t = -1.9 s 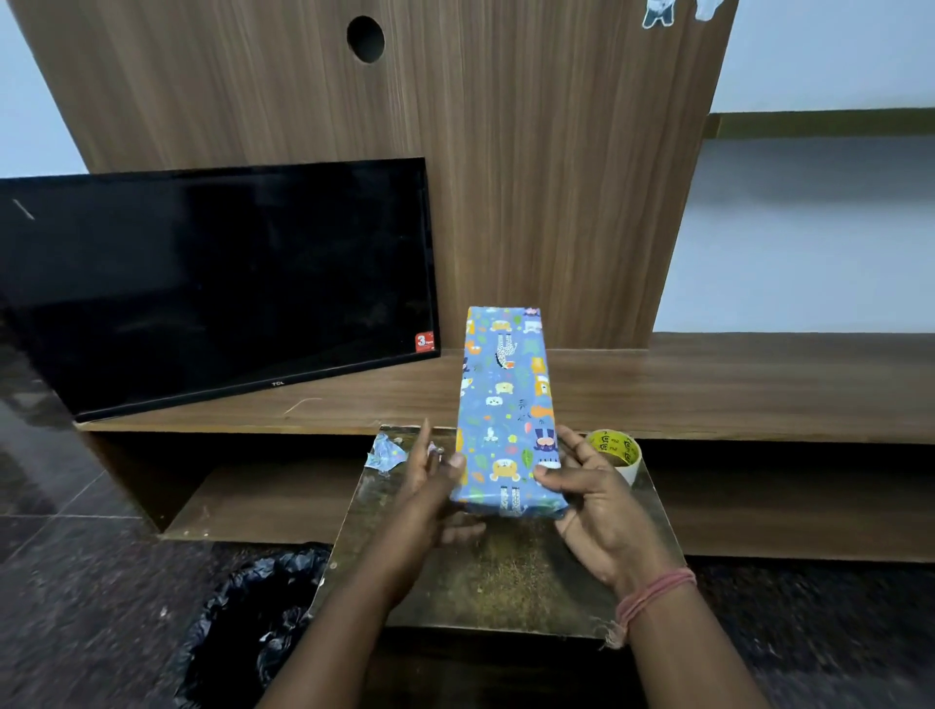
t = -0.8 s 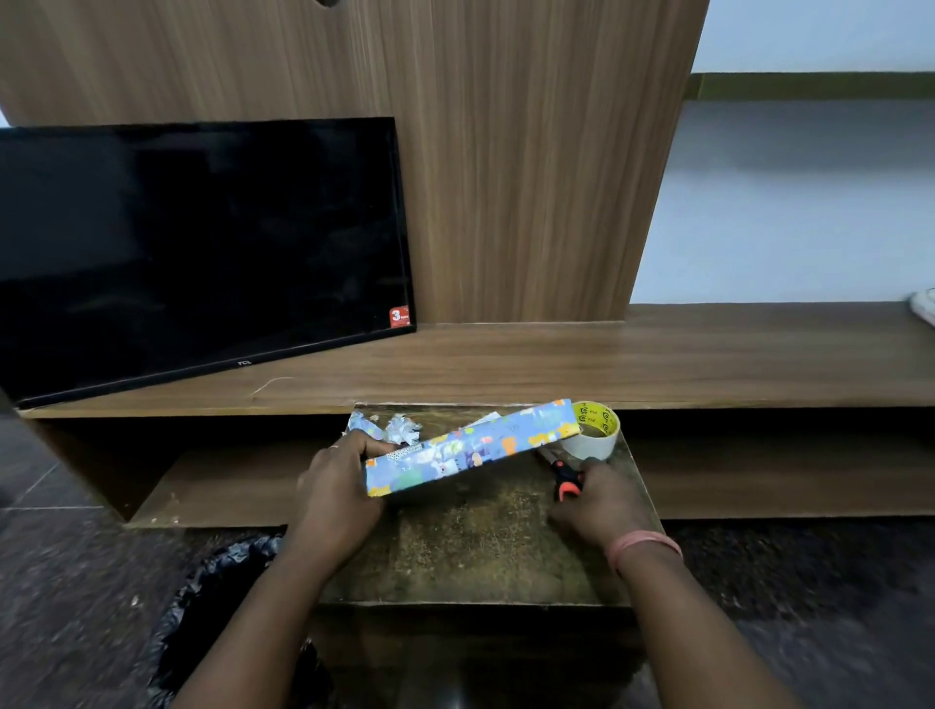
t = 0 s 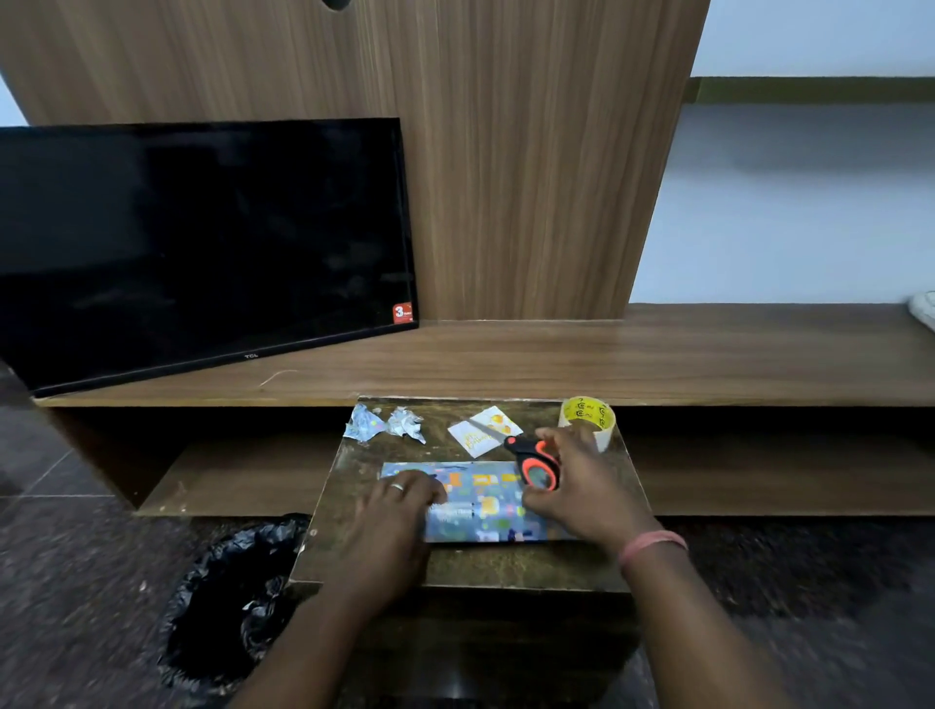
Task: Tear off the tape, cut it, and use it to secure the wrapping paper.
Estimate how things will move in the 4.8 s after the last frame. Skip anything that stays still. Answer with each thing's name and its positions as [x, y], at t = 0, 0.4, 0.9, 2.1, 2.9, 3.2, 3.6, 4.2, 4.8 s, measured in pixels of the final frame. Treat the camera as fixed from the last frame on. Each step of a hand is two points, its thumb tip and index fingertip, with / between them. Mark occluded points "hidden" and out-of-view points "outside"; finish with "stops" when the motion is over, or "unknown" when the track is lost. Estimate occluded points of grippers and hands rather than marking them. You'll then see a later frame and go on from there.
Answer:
orange and black scissors: [523, 449] [498, 454] [455, 431] [470, 447] [390, 440] [393, 438] [422, 428] [565, 419] [578, 449]
left hand: [414, 538]/[444, 500] [448, 543]/[463, 517] [482, 463]/[477, 444] [462, 489]/[476, 462] [393, 474]/[408, 456] [394, 477]/[408, 454] [430, 463]/[435, 444] [518, 459]/[501, 429] [488, 559]/[486, 456]
right hand: [524, 492]/[532, 434] [508, 509]/[513, 449] [472, 482]/[474, 438] [489, 396]/[480, 395] [429, 423]/[427, 416] [431, 430]/[432, 433] [445, 420]/[462, 448] [549, 447]/[568, 445] [583, 465]/[576, 462]

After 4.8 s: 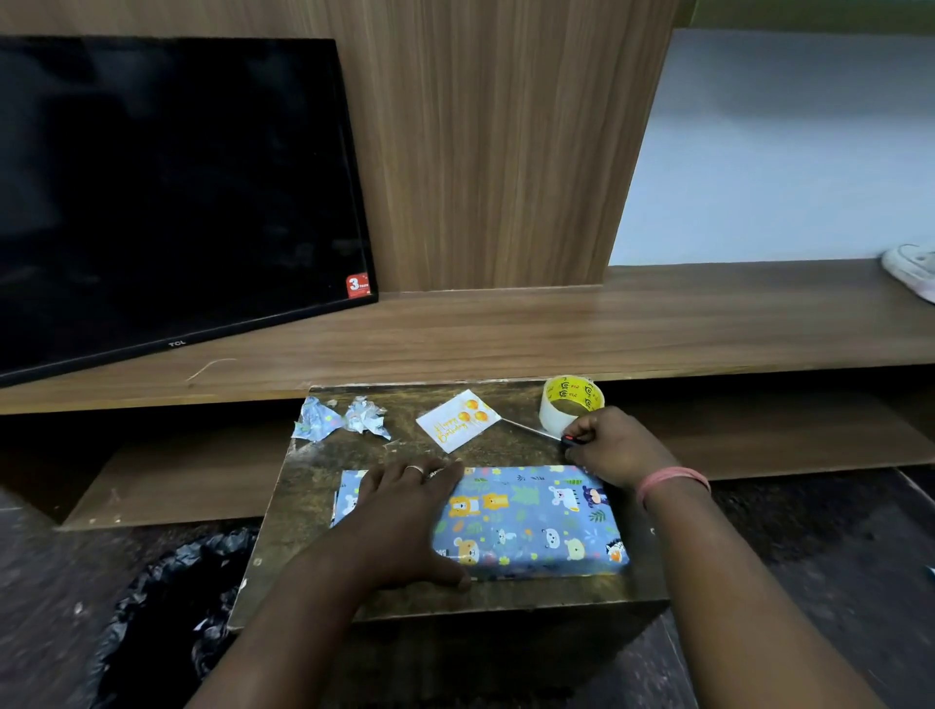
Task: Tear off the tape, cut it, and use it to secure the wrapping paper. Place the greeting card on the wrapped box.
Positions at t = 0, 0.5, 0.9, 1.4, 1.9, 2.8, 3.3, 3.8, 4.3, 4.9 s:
box wrapped in blue patterned paper: [479, 522] [479, 522] [479, 522] [479, 522] [479, 522] [446, 425] [465, 456] [459, 508] [461, 519] [461, 519]
orange and black scissors: [567, 440] [563, 454] [571, 480] stops
left hand: [469, 579]/[461, 454] [427, 606]/[413, 463] [439, 593]/[428, 483] [438, 543]/[424, 492] [442, 576]/[424, 488] [445, 534]/[365, 411] [399, 514]/[346, 398] [338, 525]/[330, 519] [335, 464]/[341, 466] [385, 453]/[394, 434]
right hand: [571, 456]/[564, 452] [578, 454]/[563, 451] [491, 484]/[494, 481] [479, 512]/[483, 490] [490, 584]/[478, 459] [465, 444]/[451, 421] [561, 437]/[560, 430] [573, 488]/[574, 494] [469, 426]/[493, 423] [449, 412]/[467, 390]

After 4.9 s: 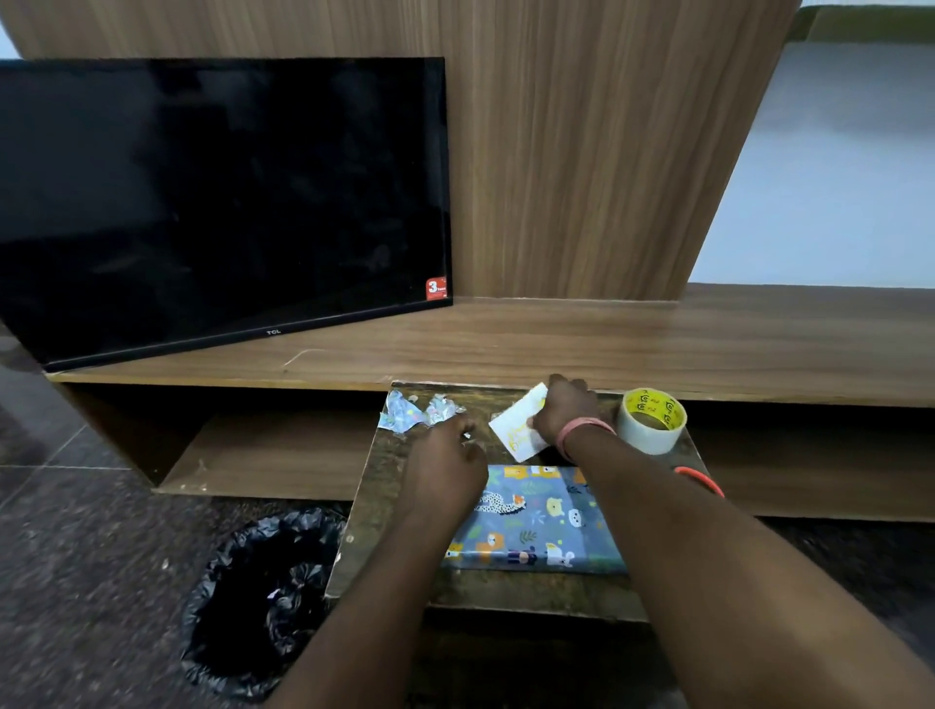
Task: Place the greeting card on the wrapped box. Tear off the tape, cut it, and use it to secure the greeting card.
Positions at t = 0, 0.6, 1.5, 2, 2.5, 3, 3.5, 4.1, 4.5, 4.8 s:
white birthday greeting card: [524, 422] [572, 503] [550, 514] [550, 516] [550, 512] stops
clear tape roll with yellow core: [650, 420] [650, 420] [650, 420] [650, 420] [650, 420] [651, 413] [629, 410] [546, 414] [558, 418] [562, 426]
left hand: [473, 450]/[481, 432] [476, 459]/[491, 456] [493, 511]/[498, 491] [516, 532]/[506, 479] [517, 532]/[506, 469] [501, 462]/[505, 450] [531, 430]/[547, 426] [541, 434]/[548, 419] [544, 435]/[568, 413] [550, 434]/[575, 419]
right hand: [528, 417]/[545, 397] [586, 477]/[599, 487] [589, 500]/[593, 496] [576, 525]/[574, 480] [577, 521]/[573, 474] [639, 439]/[626, 440] [644, 425]/[636, 416] [563, 441]/[579, 420] [558, 441]/[573, 393] [580, 412]/[583, 409]

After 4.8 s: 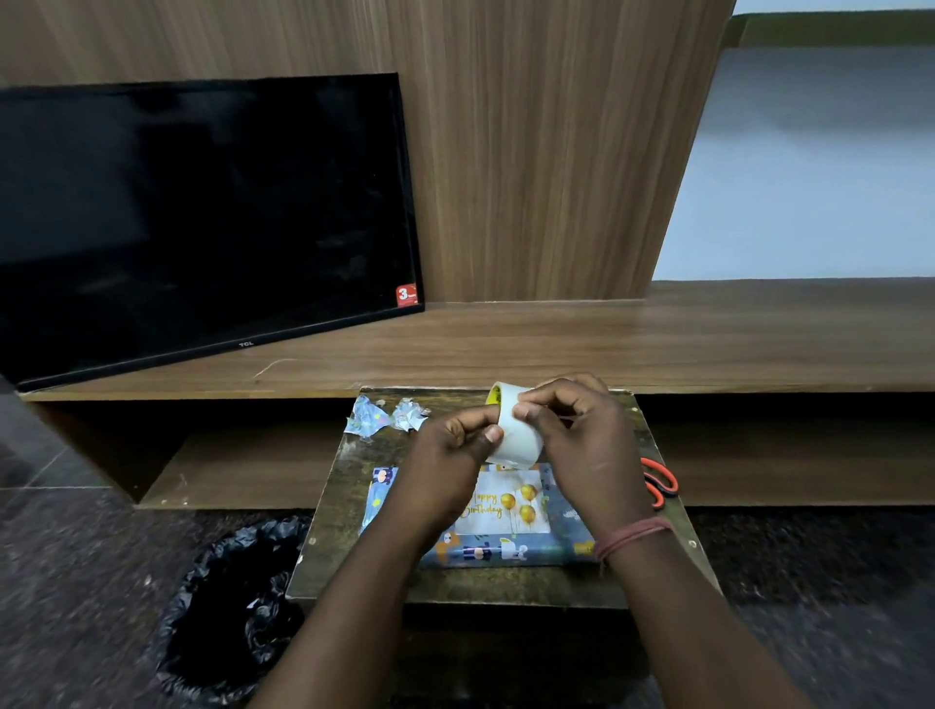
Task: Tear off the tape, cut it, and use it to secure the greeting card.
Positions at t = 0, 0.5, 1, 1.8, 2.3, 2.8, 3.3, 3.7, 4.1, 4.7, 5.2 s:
clear tape roll with yellow core: [514, 422] [488, 427] [509, 426] [488, 420] [486, 429] [477, 426] [489, 411] [483, 423] stops
left hand: [495, 430]/[518, 414] [462, 409]/[475, 406] [485, 435]/[490, 404] [472, 421]/[473, 401] [471, 427]/[476, 404] [469, 430]/[465, 404] [485, 441]/[487, 387] [469, 445]/[488, 397] [472, 438]/[482, 395] [469, 440]/[488, 400] [466, 442]/[489, 402]
right hand: [521, 407]/[522, 404] [481, 464]/[489, 392] [510, 418]/[516, 390] [498, 422]/[487, 403] [504, 427]/[493, 412] [496, 425]/[492, 430] [500, 422]/[495, 395] [492, 418]/[491, 414] [495, 421]/[495, 423] [497, 424]/[488, 408] [491, 428]/[485, 413]

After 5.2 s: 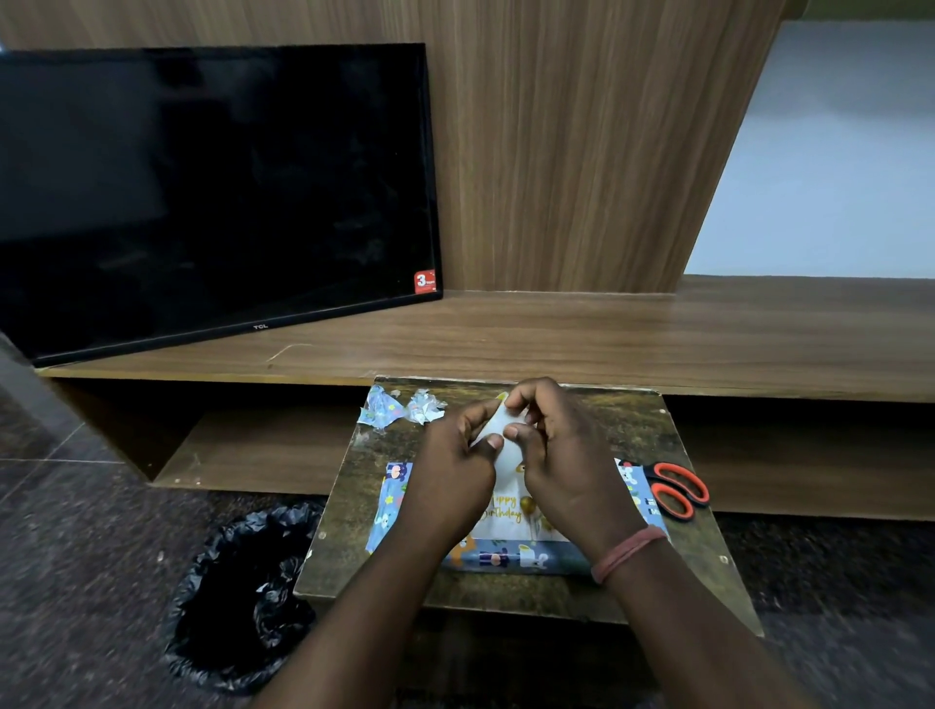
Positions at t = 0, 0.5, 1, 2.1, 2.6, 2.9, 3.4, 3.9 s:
clear tape roll with yellow core: [503, 430] [505, 424] [500, 429] [496, 423] [493, 420] [491, 430] [493, 414] [492, 393]
left hand: [486, 442]/[512, 400] [487, 437]/[514, 401] [486, 441]/[508, 399] [502, 424]/[516, 403] [491, 420]/[499, 394] [492, 429]/[503, 402] [486, 422]/[497, 393] [495, 406]/[510, 392]
right hand: [514, 429]/[509, 413] [513, 419]/[511, 384] [521, 419]/[519, 423] [516, 415]/[511, 416] [511, 417]/[505, 414] [510, 417]/[507, 426] [510, 407]/[518, 412] [504, 410]/[503, 375]

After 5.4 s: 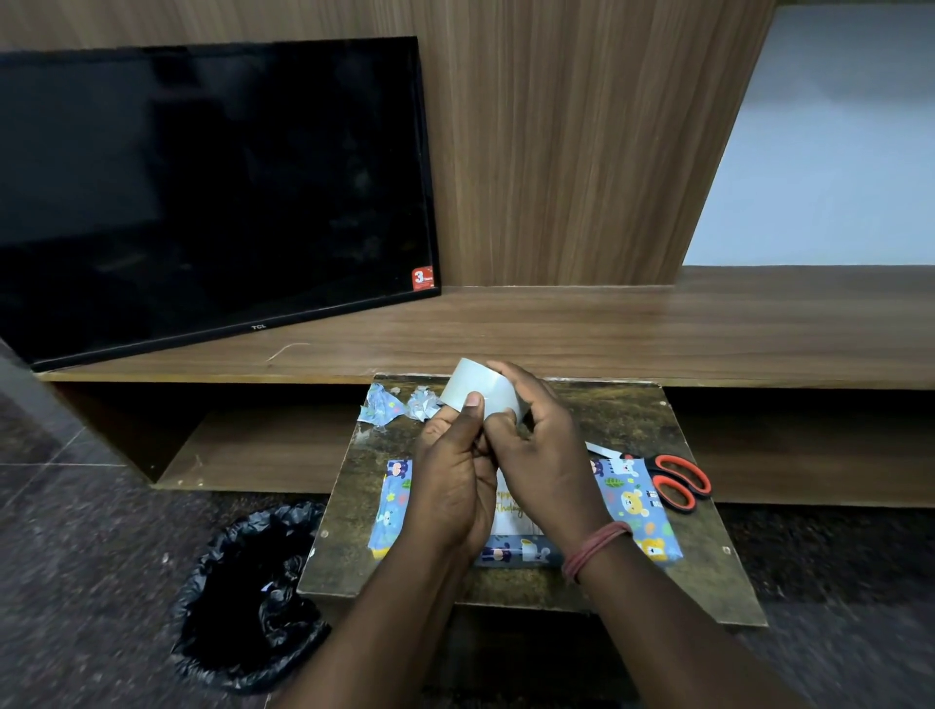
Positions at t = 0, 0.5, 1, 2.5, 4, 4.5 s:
left hand: [480, 396]/[494, 394] [479, 397]/[490, 402] [474, 393]/[494, 393] [482, 388]/[504, 382] [489, 390]/[510, 384] [481, 394]/[499, 386]
right hand: [494, 415]/[484, 364] [494, 416]/[488, 367] [501, 422]/[493, 355] [507, 412]/[496, 377] [524, 402]/[505, 378] [512, 397]/[509, 360]

